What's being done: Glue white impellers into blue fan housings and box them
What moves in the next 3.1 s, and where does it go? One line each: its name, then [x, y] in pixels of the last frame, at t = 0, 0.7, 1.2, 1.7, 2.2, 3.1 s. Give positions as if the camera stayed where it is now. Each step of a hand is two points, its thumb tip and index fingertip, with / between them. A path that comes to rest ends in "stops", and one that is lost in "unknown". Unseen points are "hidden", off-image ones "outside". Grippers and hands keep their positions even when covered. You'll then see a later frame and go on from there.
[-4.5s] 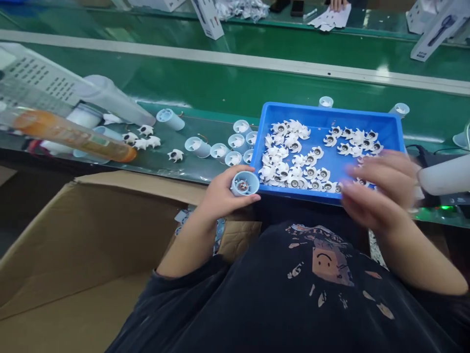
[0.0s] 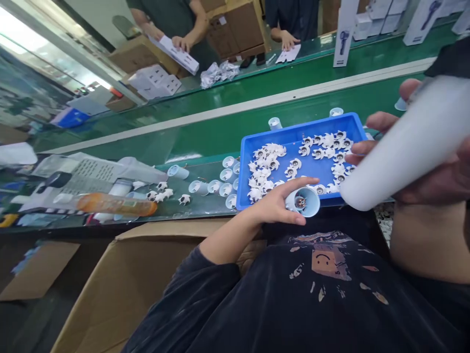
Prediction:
white glue bottle: [411, 142] [400, 151] [420, 141] [436, 133] stops
light blue fan housing: [303, 202] [324, 211] [270, 159] [245, 173] [248, 202] [284, 201]
left hand: [308, 232]/[318, 187] [331, 236]/[335, 197] [247, 144]/[279, 149] [238, 172]/[251, 155] [257, 215]/[252, 190] [295, 200]/[293, 183]

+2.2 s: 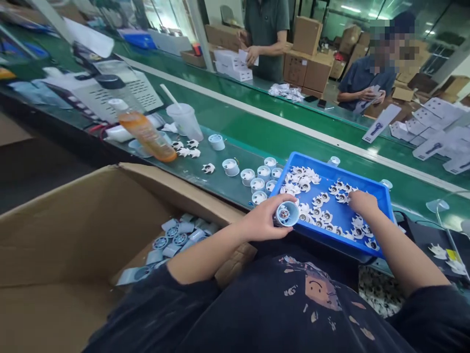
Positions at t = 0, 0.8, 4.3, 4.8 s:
light blue fan housing: [286, 214] [322, 231] hidden hidden
left hand: [289, 230]/[295, 206] [333, 236]/[338, 221] [378, 295]/[378, 266] [364, 293]/[372, 252]
right hand: [344, 198]/[348, 197] [321, 227]/[321, 228] unknown

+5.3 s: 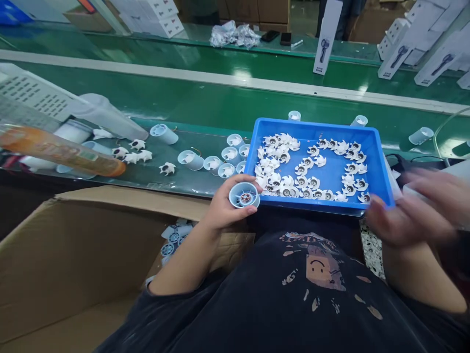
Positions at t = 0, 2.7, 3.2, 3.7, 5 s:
white glue bottle: [452, 184] hidden hidden [445, 176] [433, 189]
light blue fan housing: hidden hidden [158, 226] [313, 213] [264, 182]

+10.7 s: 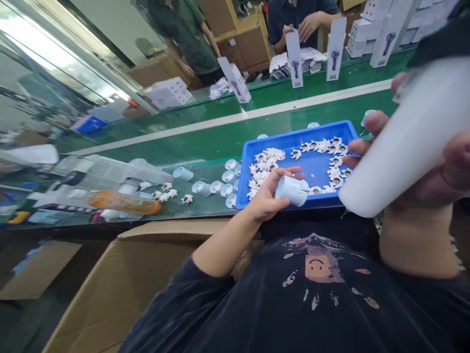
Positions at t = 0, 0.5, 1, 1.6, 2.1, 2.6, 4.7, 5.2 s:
white glue bottle: [408, 137] [368, 153] [371, 149] [377, 171] [377, 171] [377, 171] [377, 171] hidden
light blue fan housing: [292, 191] [325, 222] [324, 218] [229, 195] [251, 197] [258, 198] hidden hidden
white impeller: hidden hidden hidden hidden [276, 175] [263, 195] hidden hidden
left hand: [292, 199]/[291, 176] [337, 229]/[332, 216] [332, 238]/[332, 210] [227, 201]/[232, 178] [258, 205]/[255, 183] [266, 201]/[265, 183] unknown

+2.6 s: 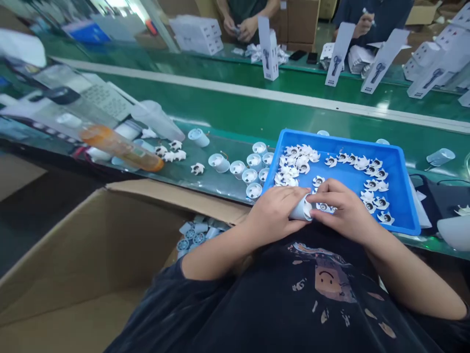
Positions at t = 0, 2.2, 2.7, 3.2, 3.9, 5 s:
white glue bottle: [455, 233] [455, 233] hidden hidden [469, 181] [458, 212]
light blue fan housing: hidden hidden [202, 184] [329, 167] [369, 235] [285, 184]

